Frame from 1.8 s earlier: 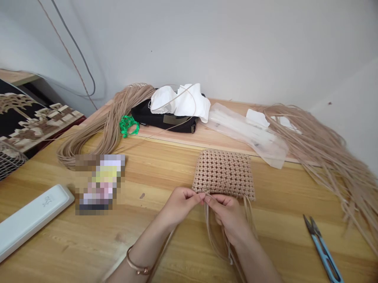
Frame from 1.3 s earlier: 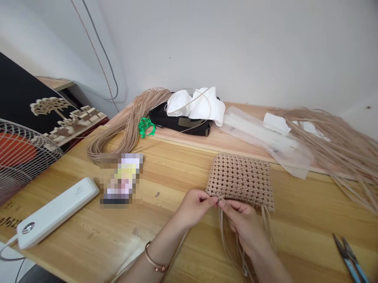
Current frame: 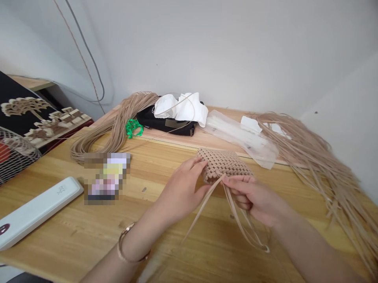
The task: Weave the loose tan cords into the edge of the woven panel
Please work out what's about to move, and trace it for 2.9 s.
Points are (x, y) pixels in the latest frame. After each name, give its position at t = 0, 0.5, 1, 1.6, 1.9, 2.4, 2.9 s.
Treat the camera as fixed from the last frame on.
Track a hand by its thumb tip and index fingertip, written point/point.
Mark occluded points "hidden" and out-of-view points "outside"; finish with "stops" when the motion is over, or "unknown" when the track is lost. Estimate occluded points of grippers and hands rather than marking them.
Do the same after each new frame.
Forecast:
tan woven panel with trailing cords: (223, 165) (219, 173) (215, 170) (232, 184) (229, 183) (228, 184) (227, 187)
left hand: (205, 183)/(206, 163) (138, 179)/(121, 168) (217, 195)/(215, 151) (231, 180)/(228, 155) (233, 168)/(236, 168) (218, 161)/(224, 163) (209, 169)/(209, 171)
right hand: (222, 180)/(229, 190) (212, 192)/(215, 198) (225, 179)/(244, 188) (238, 167)/(254, 174) unknown

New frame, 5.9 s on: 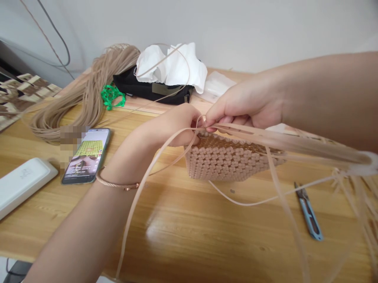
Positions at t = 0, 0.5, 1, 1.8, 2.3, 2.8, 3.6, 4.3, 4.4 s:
tan woven panel with trailing cords: (230, 157) (231, 154) (229, 155) (228, 156) (233, 151) (223, 150) (223, 144) stops
left hand: (200, 139)/(208, 134) (200, 132)/(205, 133) (129, 143)/(108, 133) (146, 137)/(141, 128) (201, 161)/(196, 130) (186, 172)/(202, 151) (183, 165)/(188, 164) (189, 168)/(197, 163) (192, 169)/(202, 165)

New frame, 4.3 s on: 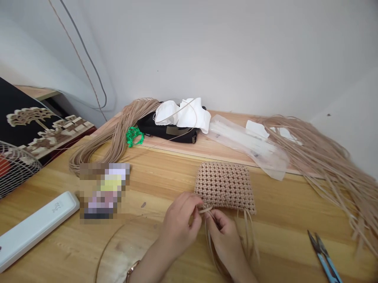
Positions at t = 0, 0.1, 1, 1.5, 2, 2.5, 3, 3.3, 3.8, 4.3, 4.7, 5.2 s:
left hand: (196, 210)/(203, 206) (198, 212)/(208, 208) (206, 214)/(210, 211) (202, 214)/(209, 214) (203, 202)/(195, 208) (204, 209)/(204, 225) (205, 210)/(206, 223) (207, 209)/(207, 220) (208, 208)/(208, 219) (209, 207)/(206, 219) (209, 208)/(208, 219) (212, 209)/(209, 219)
right hand: (206, 213)/(204, 223) (205, 214)/(203, 223) (205, 216)/(202, 218) (204, 216)/(201, 218) (207, 214)/(204, 223) (207, 212)/(206, 223) (207, 214)/(205, 226) (208, 214)/(204, 223) (212, 214)/(212, 219) (209, 213)/(209, 217) (209, 213)/(210, 220) (214, 209)/(219, 221)

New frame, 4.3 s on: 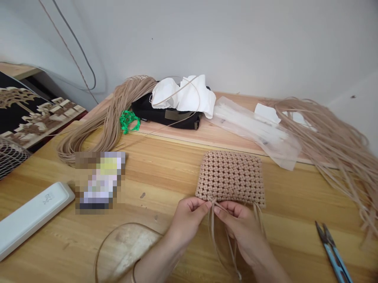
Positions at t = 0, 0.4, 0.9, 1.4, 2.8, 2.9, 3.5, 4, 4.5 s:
tan woven panel with trailing cords: (231, 178) (232, 180) (236, 181) (237, 182) (237, 181) (238, 182) (236, 183) (237, 184) (238, 180)
left hand: (214, 201)/(211, 212) (215, 202)/(212, 212) (218, 204)/(213, 213) (218, 204)/(210, 210) (219, 203)/(216, 214) (219, 204)/(218, 215) (214, 208)/(212, 219) (224, 207)/(215, 219) (224, 201)/(216, 220)
right hand: (214, 206)/(213, 209) (214, 207)/(214, 213) (220, 203)/(224, 214) (219, 202)/(221, 212) (220, 205)/(219, 215) (219, 205)/(219, 216) (215, 208)/(214, 219) (218, 212)/(218, 222) (221, 208)/(222, 214)

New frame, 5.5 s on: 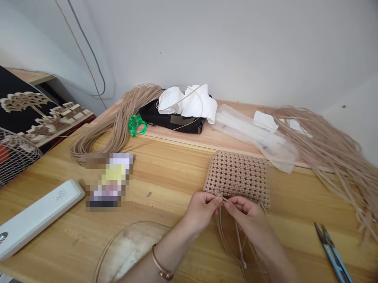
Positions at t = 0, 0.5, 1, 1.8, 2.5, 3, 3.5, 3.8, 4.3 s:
left hand: (224, 197)/(218, 212) (222, 198)/(220, 213) (223, 198)/(222, 213) (222, 199)/(220, 215) (222, 200)/(221, 214) (223, 200)/(227, 209) (224, 198)/(224, 214) (225, 199)/(219, 216) (221, 201)/(216, 208)
right hand: (224, 202)/(224, 207) (227, 202)/(224, 200) (226, 201)/(222, 200) (220, 202)/(217, 209) (226, 206)/(225, 210) (119, 196)/(109, 182) (226, 189)/(223, 191) (230, 205)/(225, 204) (219, 201)/(215, 204)

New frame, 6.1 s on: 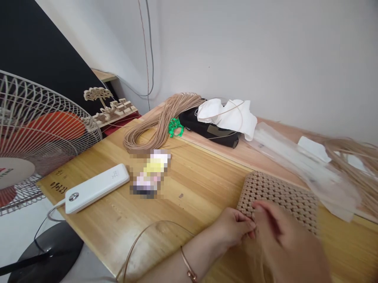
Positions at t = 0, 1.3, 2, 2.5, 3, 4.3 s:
right hand: (253, 209)/(245, 206) (255, 226)/(245, 230) (262, 234)/(250, 237) (262, 238)/(247, 226) (254, 225)/(248, 228) (249, 229)/(249, 238)

